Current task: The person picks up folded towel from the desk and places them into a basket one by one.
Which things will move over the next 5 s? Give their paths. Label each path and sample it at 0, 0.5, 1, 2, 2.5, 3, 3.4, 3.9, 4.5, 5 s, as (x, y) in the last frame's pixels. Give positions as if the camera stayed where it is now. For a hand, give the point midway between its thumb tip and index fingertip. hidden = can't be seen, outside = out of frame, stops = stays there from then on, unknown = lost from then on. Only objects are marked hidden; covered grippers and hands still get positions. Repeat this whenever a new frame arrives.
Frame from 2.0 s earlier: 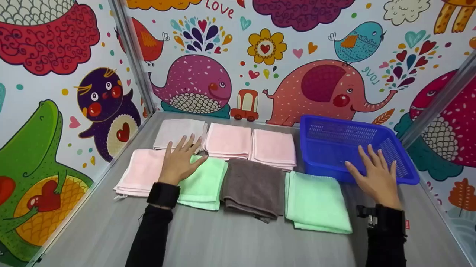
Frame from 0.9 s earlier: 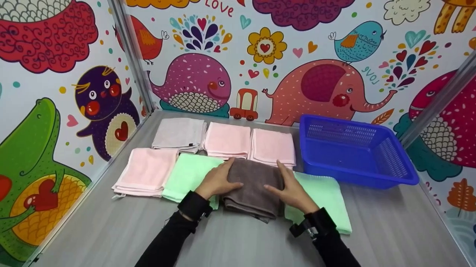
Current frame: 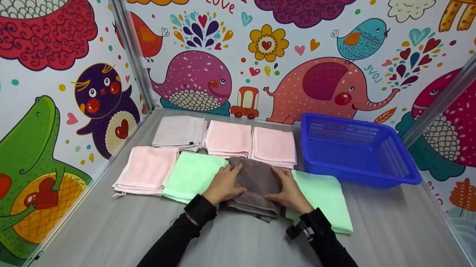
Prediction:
folded brown towel: (254, 187) (255, 188) (258, 181) (263, 169) (285, 158) (325, 135) (339, 133) (334, 142) (330, 149) (329, 149)
left hand: (243, 180) (245, 181) (247, 174) (248, 164) (270, 154) (305, 143) (320, 141) (320, 148) (318, 155) (323, 157)
right hand: (268, 185) (267, 185) (270, 178) (280, 167) (301, 156) (345, 134) (363, 132) (350, 143) (343, 156) (345, 165)

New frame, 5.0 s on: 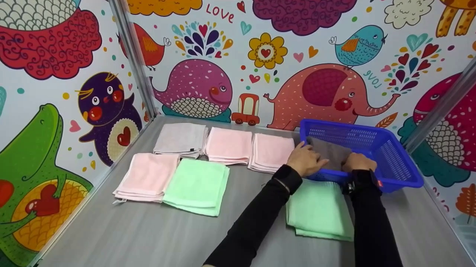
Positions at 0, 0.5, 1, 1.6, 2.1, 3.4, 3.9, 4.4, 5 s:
folded green towel: (197, 186) (197, 186) (197, 186) (197, 186) (199, 187) (244, 195) (262, 199) stops
left hand: (324, 162) (322, 163) (298, 177) (240, 176) (197, 188) (243, 197) (262, 201) (257, 192) (256, 196)
right hand: (347, 171) (350, 158) (334, 161) (330, 168) (326, 175) (317, 174) (314, 173) (310, 167) (275, 201)

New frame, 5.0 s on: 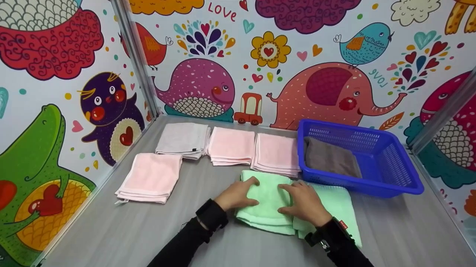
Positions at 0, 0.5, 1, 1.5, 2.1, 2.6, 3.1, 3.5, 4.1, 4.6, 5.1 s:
folded green towel: (267, 201) (269, 200) (269, 199) (266, 198) (266, 198) (265, 198) (266, 192) (272, 182) (284, 168) (300, 158) (316, 153)
left hand: (259, 197) (260, 199) (262, 194) (255, 197) (253, 199) (254, 199) (257, 194) (263, 182) (270, 166) (283, 162) (299, 162)
right hand: (278, 202) (278, 200) (279, 197) (277, 198) (277, 199) (269, 203) (273, 197) (280, 187) (297, 173) (312, 164) (330, 161)

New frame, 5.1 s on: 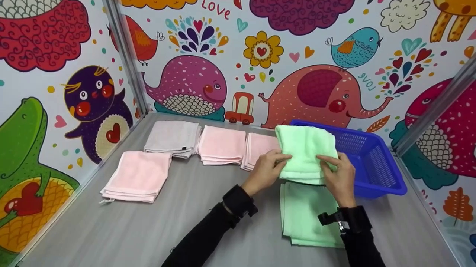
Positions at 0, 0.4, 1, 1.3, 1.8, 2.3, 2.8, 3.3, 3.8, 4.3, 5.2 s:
folded green towel: (306, 154) (314, 147) (319, 149) stops
folded green towel: (312, 214) (312, 214) (312, 214) (312, 214) (312, 214) (312, 214) (312, 214) (312, 214) (313, 209) (311, 209) (270, 200)
left hand: (289, 162) (297, 162) (306, 172) (303, 176) (299, 177) (299, 177) (297, 175) (293, 202) (306, 221) (303, 220) (260, 210)
right hand: (319, 161) (330, 158) (335, 162) (332, 165) (329, 170) (329, 175) (330, 164) stops

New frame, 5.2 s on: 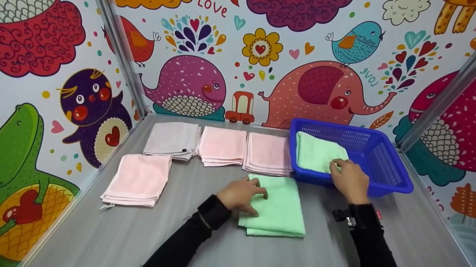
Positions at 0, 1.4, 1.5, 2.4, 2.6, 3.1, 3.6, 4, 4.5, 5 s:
folded green towel: (273, 205) (273, 206) (273, 206) (276, 169) (276, 165) (303, 149) (325, 146) (324, 149) (321, 152) (320, 151)
left hand: (263, 212) (266, 210) (266, 210) (261, 182) (263, 177) (291, 159) (311, 157) (313, 162) (308, 166) (308, 168)
right hand: (332, 165) (281, 203) (281, 203) (286, 172) (288, 167) (320, 154) (342, 151) (343, 156) (343, 167) (340, 173)

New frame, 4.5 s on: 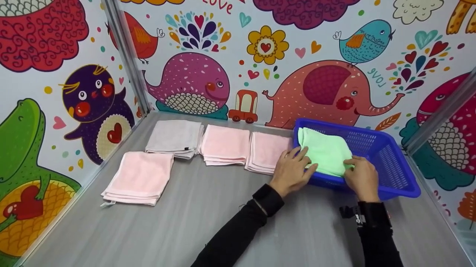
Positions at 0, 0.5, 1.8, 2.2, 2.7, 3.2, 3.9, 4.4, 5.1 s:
folded pink towel: (268, 152) (268, 152) (272, 164) (272, 187) (269, 209) (265, 206) (269, 206) (267, 180) (291, 144)
left hand: (312, 167) (312, 169) (275, 178) (274, 202) (271, 223) (258, 200) (261, 208) (260, 186) (283, 153)
right hand: (348, 169) (345, 175) (321, 165) (321, 166) (321, 165) (285, 191) (278, 203) (279, 181) (316, 149)

